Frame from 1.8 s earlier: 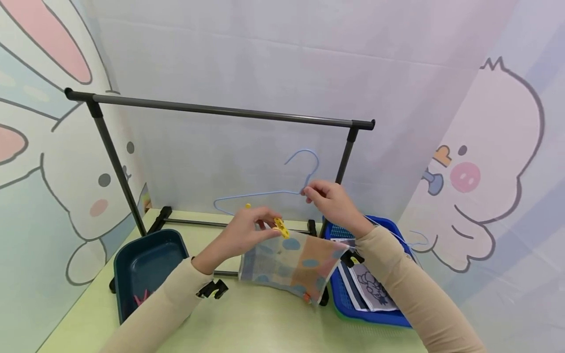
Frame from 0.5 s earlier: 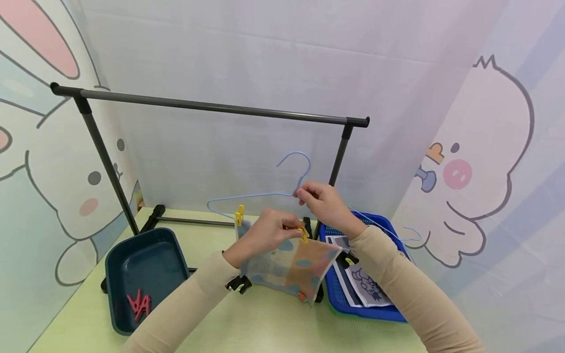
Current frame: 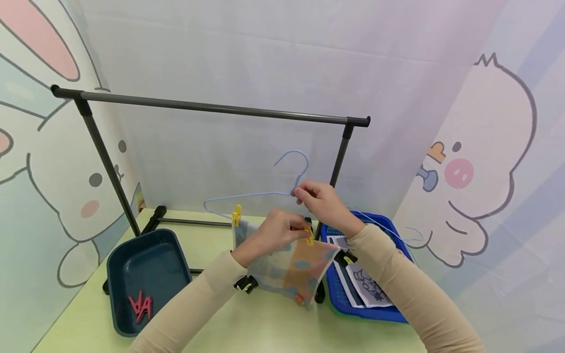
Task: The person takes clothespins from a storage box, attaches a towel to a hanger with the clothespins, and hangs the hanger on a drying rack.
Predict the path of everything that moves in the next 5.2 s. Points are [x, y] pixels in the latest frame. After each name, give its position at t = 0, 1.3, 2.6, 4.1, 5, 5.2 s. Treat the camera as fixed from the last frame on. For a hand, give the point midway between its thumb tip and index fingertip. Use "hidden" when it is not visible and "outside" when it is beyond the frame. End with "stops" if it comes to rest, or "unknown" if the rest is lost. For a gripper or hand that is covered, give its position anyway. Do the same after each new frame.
yellow clothespin: [310, 236] [319, 241] stops
left hand: [312, 237] [321, 244] [324, 249] [313, 244] [257, 195] [251, 194]

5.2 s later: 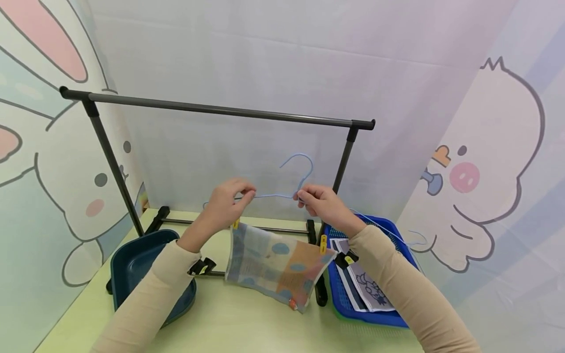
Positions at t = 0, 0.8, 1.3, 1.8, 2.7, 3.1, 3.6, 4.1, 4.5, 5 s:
light blue wire hanger: [293, 196] [286, 190] [272, 178] [260, 166] [247, 145] [243, 140] [229, 148] [219, 150] [214, 148] [204, 147]
pastel polka-dot towel: [276, 265] [270, 259] [261, 252] [254, 243] [243, 229] [236, 227] [233, 228] [225, 228] [221, 226] [210, 224]
yellow clothespin: [235, 225] [229, 214] [217, 205] [208, 195] [197, 180] [194, 177] [193, 178] [188, 181] hidden hidden
yellow clothespin: [323, 244] [316, 233] [304, 227] [294, 216] [279, 199] [273, 196] [259, 201] [248, 203] [243, 202] [232, 200]
left hand: [254, 195] [243, 195] [230, 183] [219, 170] [209, 147] [206, 142] [198, 151] [195, 151] [199, 147] [187, 144]
right hand: [296, 198] [296, 201] [302, 203] [305, 201] [297, 190] [290, 188] [273, 194] [261, 197] [255, 197] [246, 196]

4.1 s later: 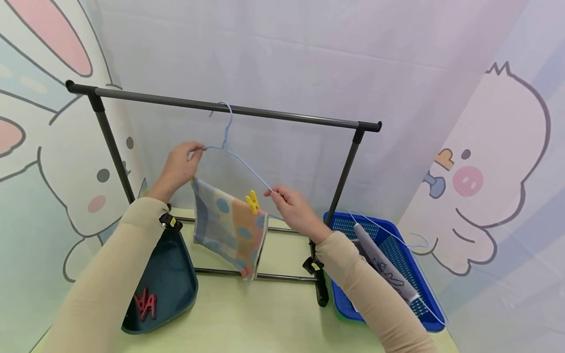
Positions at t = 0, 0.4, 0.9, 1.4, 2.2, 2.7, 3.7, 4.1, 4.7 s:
light blue wire hanger: [224, 148] [220, 146] [209, 145] [192, 143] [171, 140] stops
pastel polka-dot towel: [229, 227] [226, 225] [214, 223] [202, 218] [181, 214] [176, 211] [183, 212] stops
yellow clothespin: [193, 179] hidden hidden hidden hidden hidden [156, 153] stops
yellow clothespin: [252, 202] [248, 201] [237, 199] [221, 196] [198, 195] [192, 195] stops
left hand: [200, 149] [204, 145] [193, 142] [175, 139] [152, 135] [148, 134] [161, 180] [162, 210] [165, 242]
right hand: [267, 196] [260, 196] [251, 195] [238, 190] [219, 195] [214, 201] [230, 215] [263, 230] [306, 239]

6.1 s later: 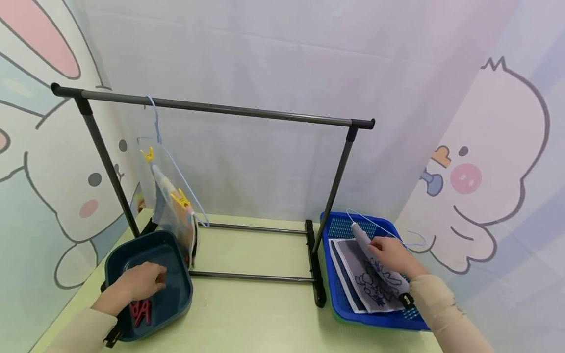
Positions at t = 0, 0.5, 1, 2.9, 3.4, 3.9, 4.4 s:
light blue wire hanger: [404, 245] [404, 245] [405, 244] [409, 244] [408, 236] [402, 229] [399, 223]
red clothespin: [136, 309] [136, 309] [136, 309] [136, 309] [139, 305] [143, 301] [146, 297]
right hand: [372, 251] [392, 253] [405, 256] [419, 262] [417, 251] [413, 246] [410, 237]

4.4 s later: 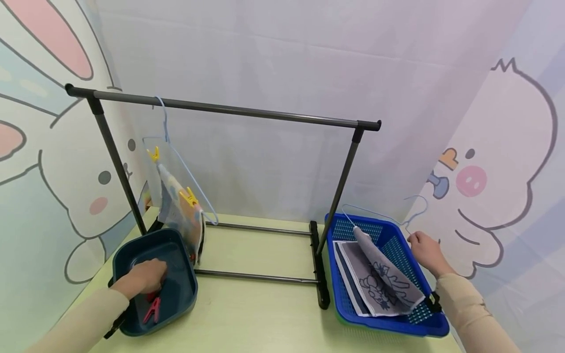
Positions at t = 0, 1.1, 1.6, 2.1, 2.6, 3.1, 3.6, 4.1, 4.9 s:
light blue wire hanger: [404, 226] [405, 220] [408, 219] [411, 217] [428, 213] [439, 211] [439, 211] [418, 196] [410, 175]
gray towel with dragon print: [378, 277] [382, 274] [383, 274] [387, 274] [392, 275] [402, 276] [404, 276] [395, 271] [389, 261]
red clothespin: [152, 294] [159, 280] [167, 278] [176, 276] [189, 275] [197, 278] [199, 280] [205, 281] [233, 266]
left hand: [155, 287] [157, 282] [165, 282] [176, 281] [190, 286] [199, 290] [201, 291] [208, 290] [237, 271]
right hand: [415, 240] [412, 229] [414, 226] [415, 225] [432, 221] [444, 222] [445, 221] [423, 202] [414, 179]

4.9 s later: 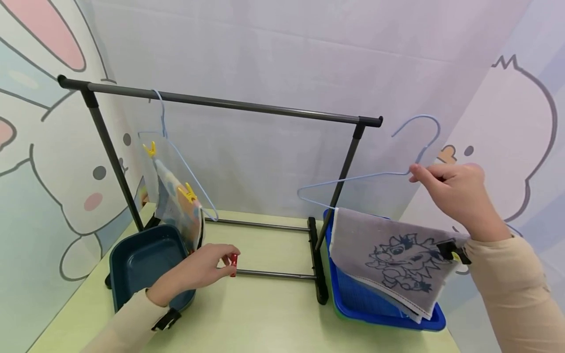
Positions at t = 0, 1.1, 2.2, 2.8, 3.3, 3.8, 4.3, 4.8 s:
light blue wire hanger: [412, 173] [365, 172] [338, 177] [328, 178] [324, 181] [329, 182] [331, 184] [330, 187]
gray towel with dragon print: [391, 259] [360, 257] [341, 260] [329, 261] [325, 262] [320, 265] stops
red clothespin: [233, 264] [272, 222] [278, 212] [277, 215] [273, 217] [269, 216] stops
left hand: [237, 268] [275, 226] [276, 214] [279, 218] [277, 222] [273, 221] stops
right hand: [416, 176] [366, 175] [343, 186] [330, 183] [327, 185] [331, 185] [335, 188] [334, 191]

